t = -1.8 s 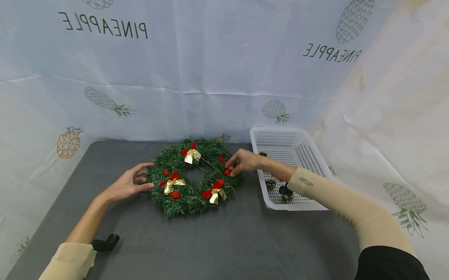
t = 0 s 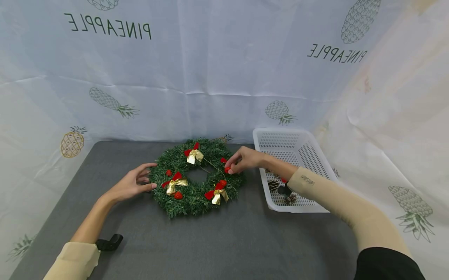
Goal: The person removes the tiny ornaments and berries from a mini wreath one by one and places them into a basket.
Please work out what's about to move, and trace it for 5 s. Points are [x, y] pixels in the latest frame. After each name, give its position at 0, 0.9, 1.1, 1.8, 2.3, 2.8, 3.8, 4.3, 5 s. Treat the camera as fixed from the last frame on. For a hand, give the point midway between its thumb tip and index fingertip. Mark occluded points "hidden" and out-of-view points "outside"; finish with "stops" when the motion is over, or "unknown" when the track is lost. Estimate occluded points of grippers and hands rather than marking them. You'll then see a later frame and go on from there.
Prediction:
small red berry ball: [227, 170] [251, 154] [259, 154] [286, 156] [290, 166] [294, 171] [298, 182] stops
right hand: [227, 171] [252, 156] [261, 155] [288, 158] [293, 167] [296, 172] [295, 172] [275, 163] [254, 162]

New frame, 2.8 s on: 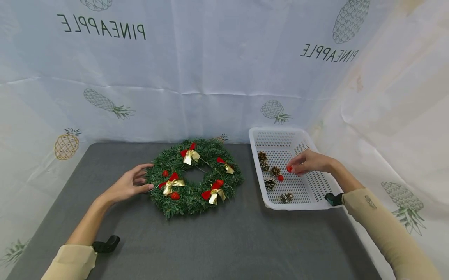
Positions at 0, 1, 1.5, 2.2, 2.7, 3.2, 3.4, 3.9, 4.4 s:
small red berry ball: [290, 169] [293, 179] stops
right hand: [292, 170] [290, 170] [270, 161] [250, 160] [229, 170] [220, 177] [218, 180] [218, 184] [218, 185]

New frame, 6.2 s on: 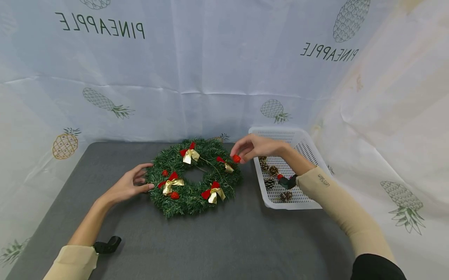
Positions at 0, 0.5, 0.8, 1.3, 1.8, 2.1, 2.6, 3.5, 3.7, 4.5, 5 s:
small red berry ball: [236, 159] [262, 145] [275, 137] [280, 142] [282, 153] [282, 157] [278, 162] stops
right hand: [237, 160] [262, 146] [275, 139] [281, 143] [284, 153] [284, 158] [286, 158] [281, 140] [275, 137] [237, 136] [213, 148]

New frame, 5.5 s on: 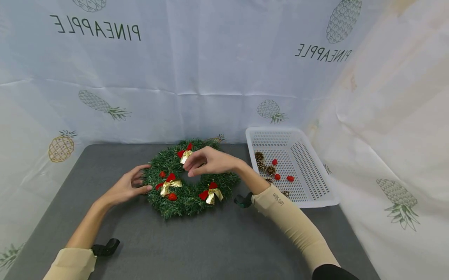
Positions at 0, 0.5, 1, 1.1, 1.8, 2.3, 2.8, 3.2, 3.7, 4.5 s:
small red berry ball: [172, 197] [172, 197] [171, 197] [171, 197] [170, 197] [173, 193] [182, 188] [198, 182] [241, 165] [283, 150]
right hand: [186, 174] [172, 192] [168, 198] [167, 199] [167, 201] [168, 196] [176, 191] [194, 187] [238, 171] [283, 154]

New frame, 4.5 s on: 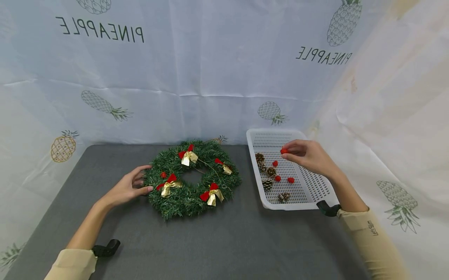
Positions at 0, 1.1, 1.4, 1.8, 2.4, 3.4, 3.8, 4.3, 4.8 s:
small red berry ball: [284, 151] [283, 159] [283, 161] [282, 163] [281, 175] stops
right hand: [284, 155] [285, 162] [285, 165] [285, 166] [285, 167] [277, 155] [269, 152] [254, 147] [236, 143]

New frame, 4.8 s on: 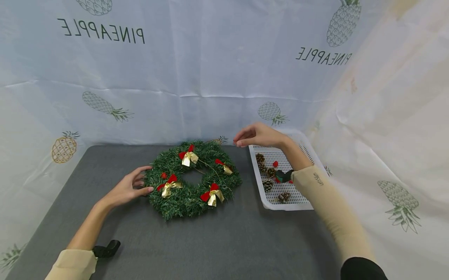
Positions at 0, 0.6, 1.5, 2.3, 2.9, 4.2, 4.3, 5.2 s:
small red berry ball: [163, 176] [163, 176] [163, 176] [164, 176] [163, 175] [174, 157] [176, 156] [196, 153]
right hand: [237, 143] [207, 143] [166, 162] [160, 175] [159, 178] [170, 161] [171, 160] [193, 157]

